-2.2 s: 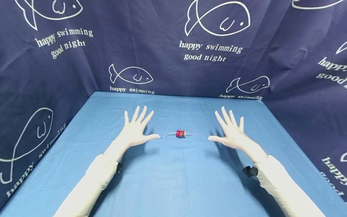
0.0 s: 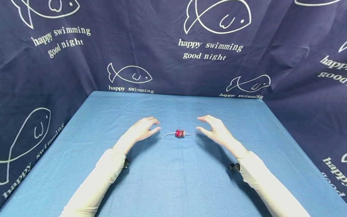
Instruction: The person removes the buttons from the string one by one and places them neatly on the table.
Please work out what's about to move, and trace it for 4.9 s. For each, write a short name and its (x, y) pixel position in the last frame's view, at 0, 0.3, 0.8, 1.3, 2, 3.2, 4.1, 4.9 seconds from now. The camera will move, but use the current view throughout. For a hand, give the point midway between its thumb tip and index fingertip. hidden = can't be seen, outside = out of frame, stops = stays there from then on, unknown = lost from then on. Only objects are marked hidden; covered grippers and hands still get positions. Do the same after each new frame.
left hand: (163, 127) (163, 127) (166, 127) (167, 129) (169, 131) (171, 135) stops
right hand: (201, 124) (196, 125) (192, 127) (190, 128) (187, 130) (182, 134) (181, 135) (180, 137)

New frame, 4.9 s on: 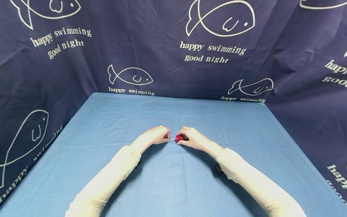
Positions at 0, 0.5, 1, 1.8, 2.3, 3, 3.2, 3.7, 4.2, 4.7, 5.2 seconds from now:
white string threaded with buttons: (181, 139) (181, 138) (181, 139) (183, 139) (182, 138) (184, 135) (184, 134) (184, 132) (186, 131) (188, 130) (189, 129)
red button: (177, 139) (176, 139) (177, 139) (178, 140) (177, 140) (179, 137) (179, 136) (179, 135) (181, 132) (183, 131) (185, 130)
left hand: (171, 141) (171, 140) (171, 141) (172, 140) (172, 140) (174, 139) (175, 138) (177, 135) (178, 134) (181, 132) (186, 131)
right hand: (181, 140) (180, 140) (180, 141) (181, 142) (181, 142) (183, 138) (183, 137) (183, 135) (186, 133) (187, 131) (188, 131)

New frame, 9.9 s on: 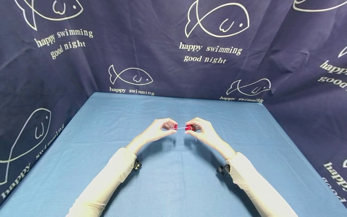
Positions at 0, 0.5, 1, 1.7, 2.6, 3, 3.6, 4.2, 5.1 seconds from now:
red button: (176, 127) (175, 127) (174, 126) (173, 126) (173, 126) (172, 126) (172, 126) (170, 126) (162, 128)
left hand: (180, 129) (179, 129) (179, 129) (177, 128) (177, 128) (177, 128) (176, 128) (174, 129) (166, 129)

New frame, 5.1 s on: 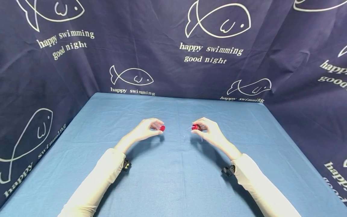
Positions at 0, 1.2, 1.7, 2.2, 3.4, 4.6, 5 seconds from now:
red button: (163, 128) (156, 135) (155, 138) (154, 139) (154, 140) hidden hidden
left hand: (166, 129) (159, 136) (157, 140) (156, 141) (169, 131) (187, 131) (190, 130)

